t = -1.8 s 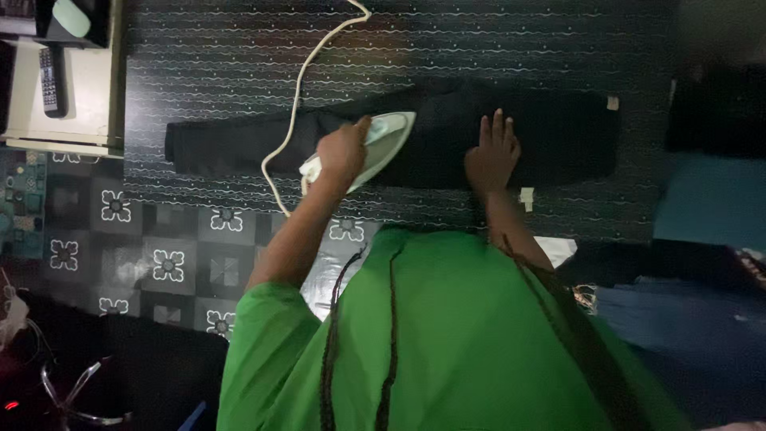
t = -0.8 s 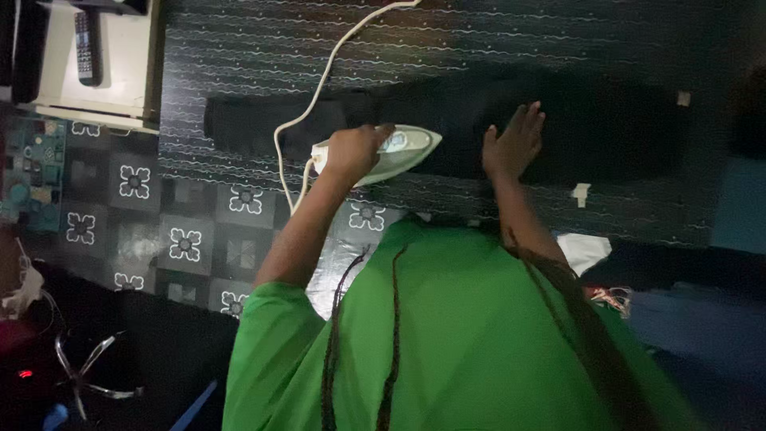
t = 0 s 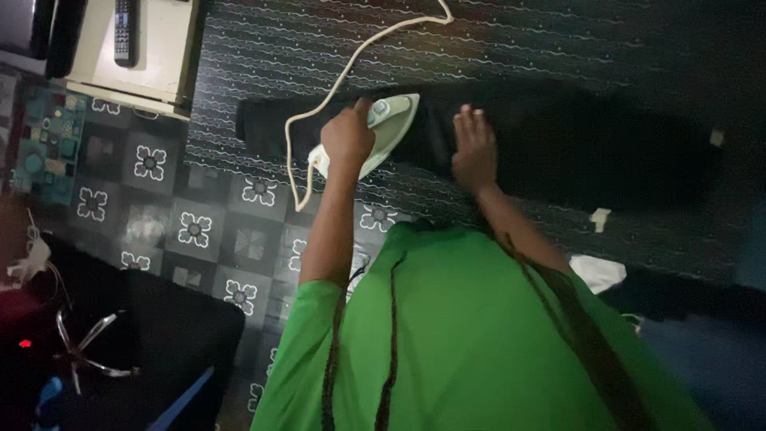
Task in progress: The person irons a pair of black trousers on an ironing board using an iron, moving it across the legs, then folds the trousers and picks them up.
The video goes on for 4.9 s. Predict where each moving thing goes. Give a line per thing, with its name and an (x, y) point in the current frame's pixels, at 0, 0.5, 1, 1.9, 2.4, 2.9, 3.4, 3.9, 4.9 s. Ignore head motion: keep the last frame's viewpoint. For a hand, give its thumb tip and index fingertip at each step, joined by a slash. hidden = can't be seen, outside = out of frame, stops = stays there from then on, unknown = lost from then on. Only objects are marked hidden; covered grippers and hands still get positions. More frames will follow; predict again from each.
white corded iron: (377, 133) (365, 127) (344, 133) (351, 136) (326, 126) (287, 128) (299, 125) (290, 124) (320, 116)
left hand: (362, 123)/(369, 104) (358, 121)/(351, 103) (338, 126)/(329, 109) (338, 136)/(345, 111) (322, 125)/(325, 99) (281, 126)/(278, 105) (292, 120)/(298, 97) (285, 125)/(283, 98) (320, 117)/(320, 90)
right hand: (466, 135)/(467, 110) (440, 148)/(443, 120) (444, 154)/(441, 126) (417, 125)/(438, 104) (413, 131)/(434, 103) (406, 132)/(428, 103) (409, 129)/(429, 98) (412, 129)/(432, 99) (416, 130)/(436, 101)

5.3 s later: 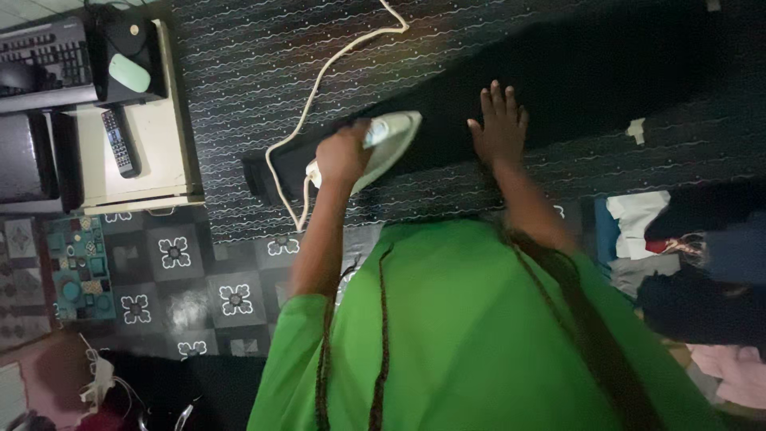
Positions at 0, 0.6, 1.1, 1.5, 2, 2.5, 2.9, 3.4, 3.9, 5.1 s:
white corded iron: (376, 147) (391, 136) (404, 152) (405, 146) (426, 139) (430, 127) (443, 125) (434, 124) (435, 123) (489, 112)
left hand: (374, 150)/(370, 124) (389, 139)/(383, 110) (397, 151)/(400, 124) (401, 150)/(403, 118) (424, 138)/(425, 112) (430, 128)/(426, 102) (440, 124)/(438, 99) (435, 120)/(429, 97) (437, 120)/(431, 94) (487, 109)/(479, 82)
right hand: (470, 123)/(485, 90) (464, 125)/(478, 92) (484, 96)/(493, 65) (488, 103)/(497, 71) (484, 103)/(500, 68) (486, 101)/(508, 75) (492, 104)/(508, 81) (523, 116)/(538, 84) (522, 130)/(553, 90) (572, 95)/(587, 53)

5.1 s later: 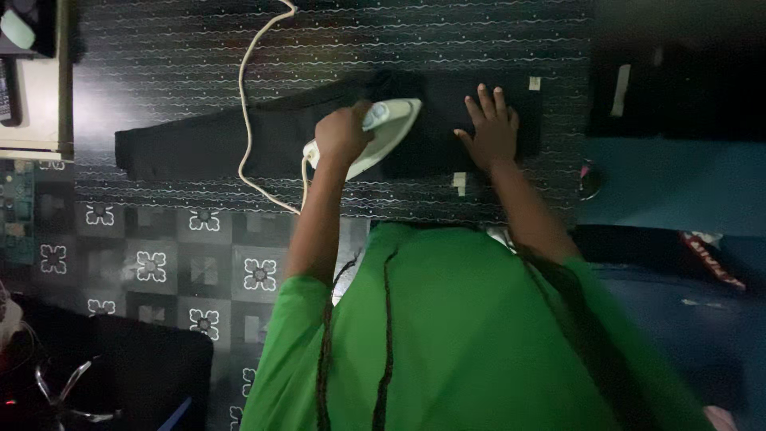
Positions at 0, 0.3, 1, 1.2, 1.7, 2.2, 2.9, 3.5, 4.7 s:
white corded iron: (372, 135) (386, 122) (398, 132) (414, 136) (430, 122) (444, 116) (359, 141) (358, 130) (312, 136)
left hand: (371, 132)/(365, 105) (387, 115)/(381, 90) (398, 129)/(393, 101) (414, 136)/(418, 105) (430, 118)/(434, 88) (442, 114)/(448, 87) (351, 138)/(351, 118) (356, 127)/(351, 103) (308, 127)/(296, 109)
right hand: (455, 133)/(469, 98) (457, 133)/(469, 99) (472, 117)/(476, 89) (478, 110)/(486, 84) (477, 107)/(492, 81) (486, 107)/(506, 79) (483, 105)/(496, 83) (431, 123)/(436, 93) (434, 118)/(438, 92)

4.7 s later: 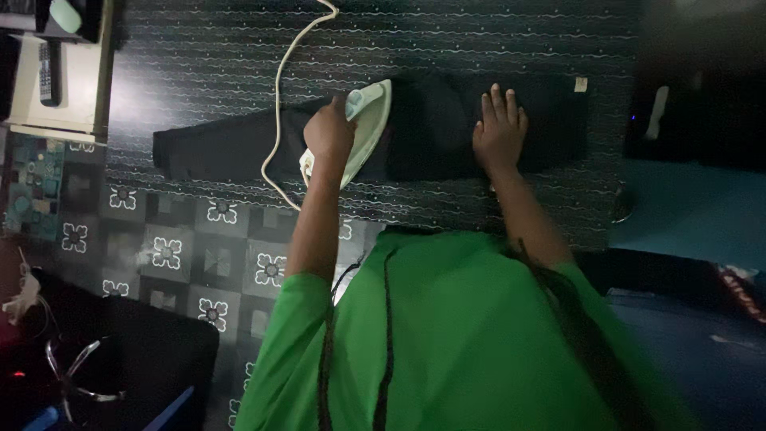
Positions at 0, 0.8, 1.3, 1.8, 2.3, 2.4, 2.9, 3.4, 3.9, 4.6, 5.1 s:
white corded iron: (357, 131) (366, 153) (380, 154) (346, 153) (369, 145) (373, 160) (341, 149) (344, 160) (345, 157) (337, 160) (313, 166)
left hand: (354, 121)/(343, 102) (362, 149)/(361, 126) (375, 151)/(379, 128) (342, 151)/(335, 129) (369, 143)/(366, 119) (369, 156)/(372, 135) (337, 147)/(327, 129) (341, 154)/(336, 135) (344, 154)/(337, 132) (336, 154)/(332, 134) (314, 163)/(305, 144)
right hand: (480, 122)/(488, 95) (433, 137)/(456, 112) (450, 138)/(471, 111) (464, 140)/(484, 114) (471, 136)/(496, 111) (471, 135)/(496, 110) (473, 135)/(496, 110) (475, 133)/(498, 108) (477, 133)/(501, 106) (415, 139)/(426, 108) (415, 140)/(424, 110)

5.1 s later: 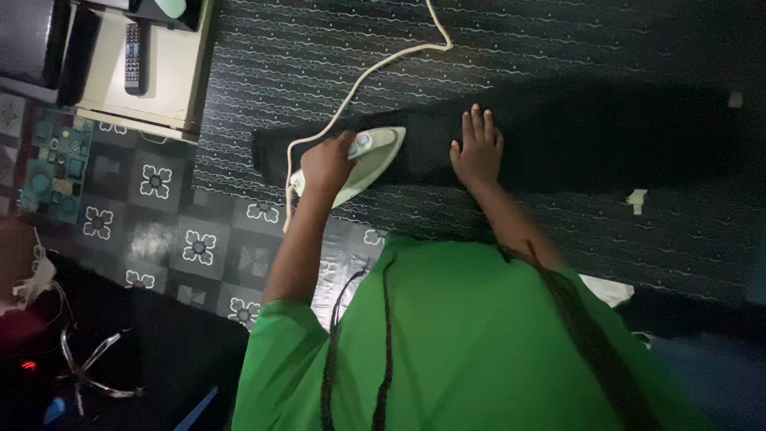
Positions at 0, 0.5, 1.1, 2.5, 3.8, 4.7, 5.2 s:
white corded iron: (357, 162) (307, 115) (215, 43) (199, 26) (336, 87) stops
black trousers: (515, 139) (515, 139) (515, 139) (515, 139) (515, 139) (530, 151) (535, 170)
left hand: (354, 160)/(347, 140) (288, 114)/(295, 97) (235, 87)/(196, 69) (209, 60)/(181, 35) (350, 161)/(332, 142) (458, 173)/(447, 125) (497, 130)/(513, 103)
right hand: (455, 143)/(467, 113) (455, 142)/(469, 111) (449, 143)/(460, 110) (446, 141)/(457, 107) (584, 169)/(610, 149) (585, 127)/(639, 117) (582, 146)/(611, 116)

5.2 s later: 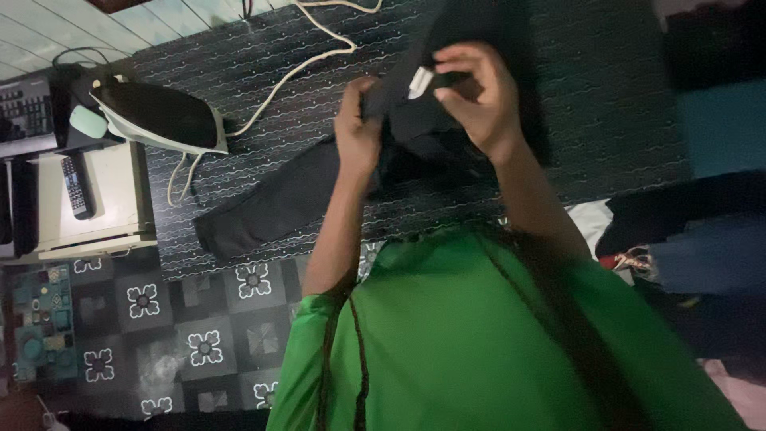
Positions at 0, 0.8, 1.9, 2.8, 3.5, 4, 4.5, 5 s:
black trousers: (419, 134) (387, 128) (378, 137) (383, 136) (385, 132) (374, 138) (395, 161) (367, 153)
left hand: (375, 112)/(374, 83) (316, 66)/(302, 51) (363, 126)/(351, 124) (368, 125)/(358, 130) (370, 119)/(357, 127) (316, 116)/(322, 119) (351, 99)/(359, 103) (293, 100)/(282, 105)
right hand: (438, 95)/(448, 61) (417, 93)/(423, 78) (449, 258)/(429, 218) (479, 271)/(469, 207) (373, 119)/(392, 89) (408, 84)/(405, 81) (357, 123)/(352, 103) (365, 127)/(360, 106)

